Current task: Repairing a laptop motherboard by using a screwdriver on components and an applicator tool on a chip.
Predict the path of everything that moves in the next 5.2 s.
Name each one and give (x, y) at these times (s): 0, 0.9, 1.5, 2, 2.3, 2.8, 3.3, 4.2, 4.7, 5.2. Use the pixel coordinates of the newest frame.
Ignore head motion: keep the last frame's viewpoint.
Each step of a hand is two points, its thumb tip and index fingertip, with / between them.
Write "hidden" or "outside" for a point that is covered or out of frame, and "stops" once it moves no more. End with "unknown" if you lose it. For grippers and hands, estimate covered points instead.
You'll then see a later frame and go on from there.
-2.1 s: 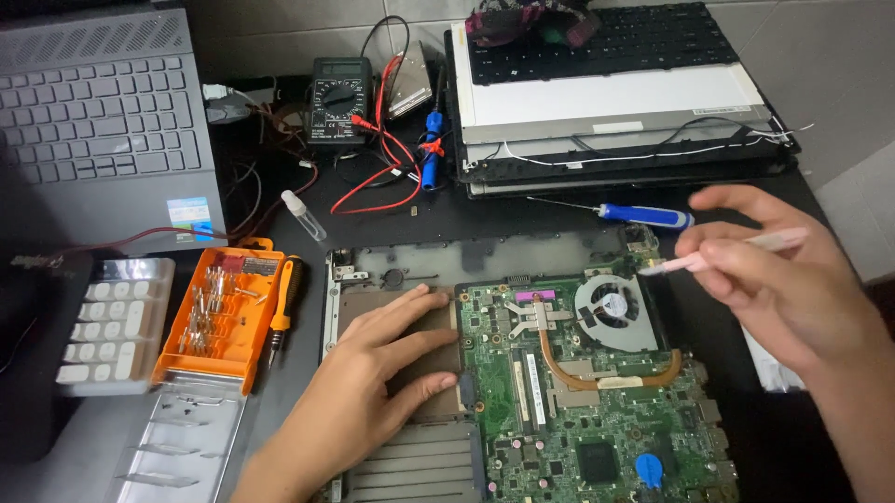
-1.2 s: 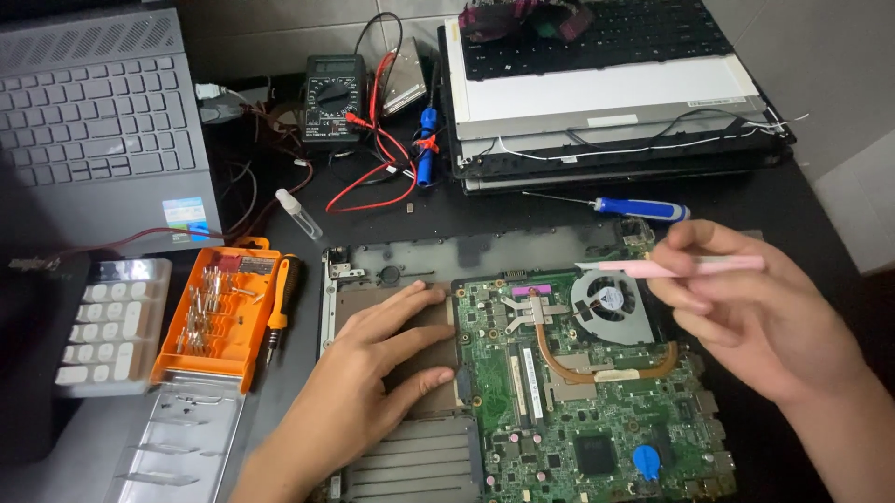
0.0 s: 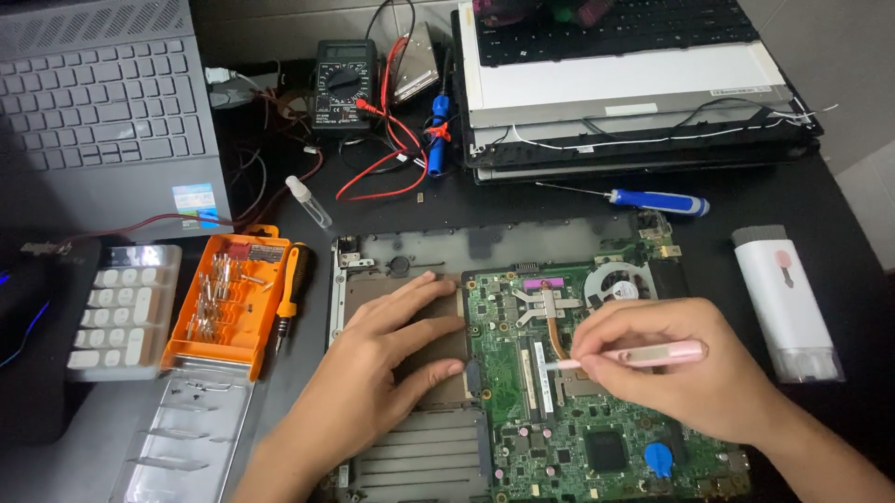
pink cleaning pen with brush tip: (629, 358) (626, 374) (619, 366) (613, 378) (615, 386) (609, 355) (615, 388) (632, 385) (626, 342) (627, 365)
right hand: (586, 371)/(570, 365) (585, 391)/(572, 388) (580, 383)/(572, 377) (573, 395)/(581, 389) (577, 408)/(577, 402) (569, 366)/(566, 358) (574, 407)/(579, 404) (594, 405)/(593, 402) (592, 355)/(586, 345) (592, 379)/(590, 374)

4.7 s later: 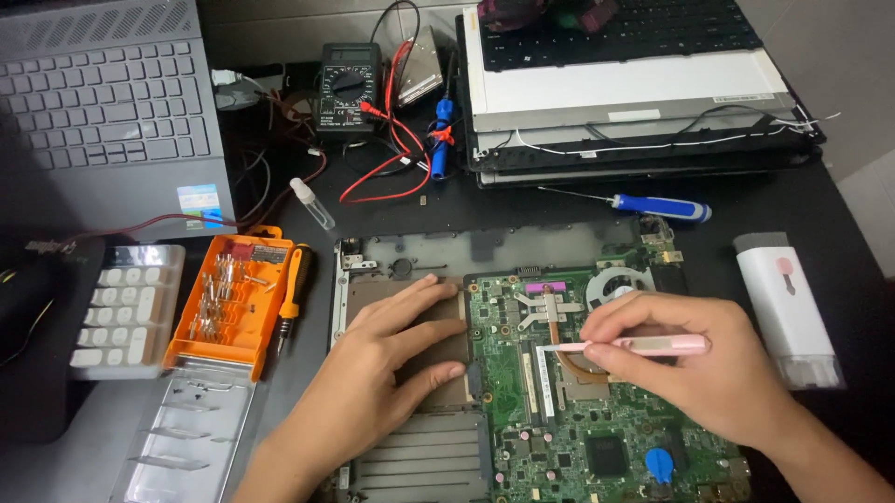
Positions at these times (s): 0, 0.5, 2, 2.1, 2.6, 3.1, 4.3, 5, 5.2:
pink cleaning pen with brush tip: (628, 347) (629, 369) (624, 357) (624, 357) (631, 377) (633, 361) (628, 352) (721, 339) (748, 340)
right hand: (594, 360)/(588, 349) (594, 384)/(592, 378) (588, 369)/(583, 360) (589, 369)/(581, 360) (593, 396)/(591, 387) (598, 376)/(593, 368) (599, 367)/(590, 357) (702, 362)/(692, 316) (737, 347)/(733, 325)

